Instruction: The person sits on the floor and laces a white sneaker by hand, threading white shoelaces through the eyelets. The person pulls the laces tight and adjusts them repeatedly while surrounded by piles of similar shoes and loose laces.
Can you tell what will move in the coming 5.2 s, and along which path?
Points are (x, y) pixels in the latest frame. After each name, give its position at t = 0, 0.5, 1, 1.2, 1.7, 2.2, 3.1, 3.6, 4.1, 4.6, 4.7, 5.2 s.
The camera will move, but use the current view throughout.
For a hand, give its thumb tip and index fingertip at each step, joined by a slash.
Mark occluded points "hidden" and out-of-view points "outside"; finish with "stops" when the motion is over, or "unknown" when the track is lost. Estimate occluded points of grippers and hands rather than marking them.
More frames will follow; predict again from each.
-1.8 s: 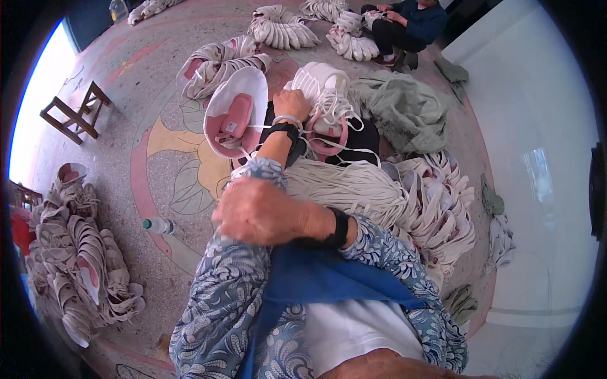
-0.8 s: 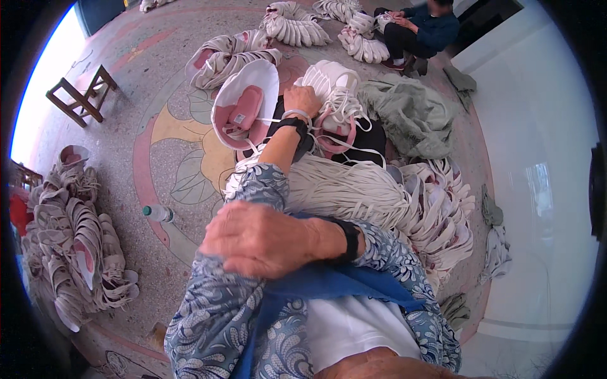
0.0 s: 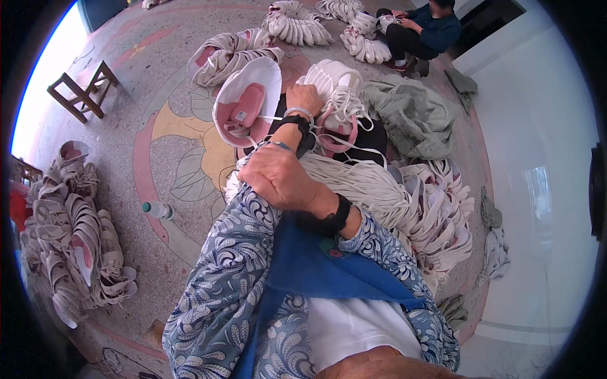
nested stack of laced white sneaker uppers: (336, 97) (336, 97) (336, 97) (336, 97) (336, 97) (336, 97) (325, 90) (326, 90) (326, 88) stops
double bundle of nested white sneaker uppers: (231, 55) (231, 55) (231, 55) (231, 55) (231, 55) (231, 55) (231, 55) (239, 57) (242, 58) (244, 65) (246, 70) (259, 67)
left hand: (316, 96)/(310, 94) (314, 95)/(307, 94) (311, 96)/(306, 94) (313, 95)/(308, 94) (310, 100)/(302, 101) (283, 65)/(283, 72) (201, 90)/(193, 90) (218, 86)/(206, 81) (224, 74)/(219, 75) (243, 84)/(244, 80) (246, 77)/(247, 80) (263, 77)/(265, 82)
right hand: (251, 185)/(246, 179) (231, 260)/(213, 246) (446, 320)/(420, 316) (454, 360)/(468, 363) (482, 282)/(469, 293) (485, 185)/(470, 184) (351, 115)/(362, 100) (350, 118)/(360, 96) (348, 116)/(359, 94) (346, 113)/(358, 93) (346, 113)/(358, 92) (345, 110)/(354, 89)

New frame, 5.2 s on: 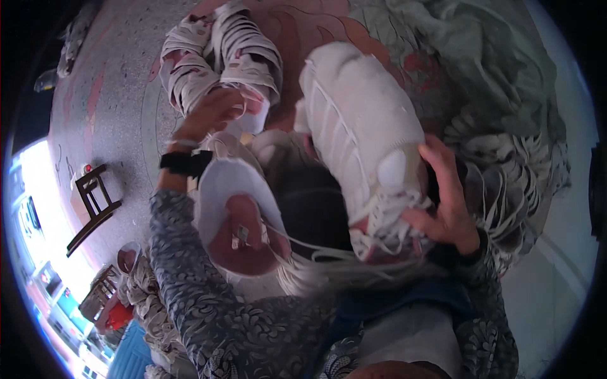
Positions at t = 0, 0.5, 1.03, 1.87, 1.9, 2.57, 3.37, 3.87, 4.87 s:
white sneaker upper with pink lining: (241, 218) (241, 218) (241, 218) (236, 216) (232, 212) (271, 222) (277, 236) (238, 183) (359, 252)
nested stack of laced white sneaker uppers: (368, 147) (389, 203) (381, 194) (388, 216) (387, 213) (358, 261) (398, 175) (387, 190) (413, 150)
left hand: (238, 101)/(246, 98) (311, 259)/(309, 232) (372, 236)/(377, 217) (242, 265)/(229, 258) (211, 264)/(197, 260) (300, 278)/(281, 285) (297, 288)/(278, 296) (211, 229)/(211, 217) (385, 316)/(391, 321)
right hand: (408, 212)/(423, 145) (397, 246)/(430, 187) (399, 231)/(420, 198) (409, 236)/(395, 216) (407, 238)/(393, 217) (370, 265)/(354, 236) (456, 186)/(443, 158) (444, 205)/(432, 179) (426, 149)/(423, 134)

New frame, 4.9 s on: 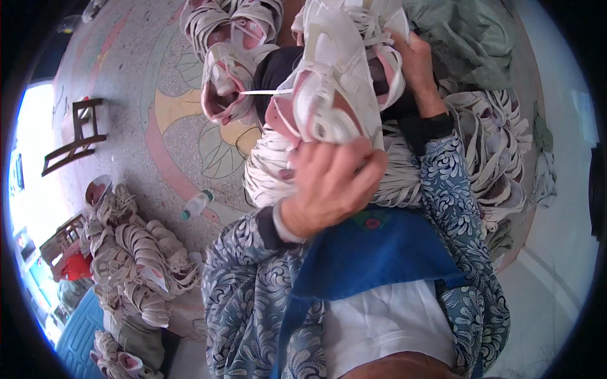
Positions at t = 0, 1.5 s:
white sneaker upper with pink lining: (327, 90) (367, 76)
nested stack of laced white sneaker uppers: (377, 38) (341, 21)
left hand: (360, 173)/(367, 157) (291, 133)/(282, 142)
right hand: (387, 34)/(387, 35) (401, 29)/(402, 24)

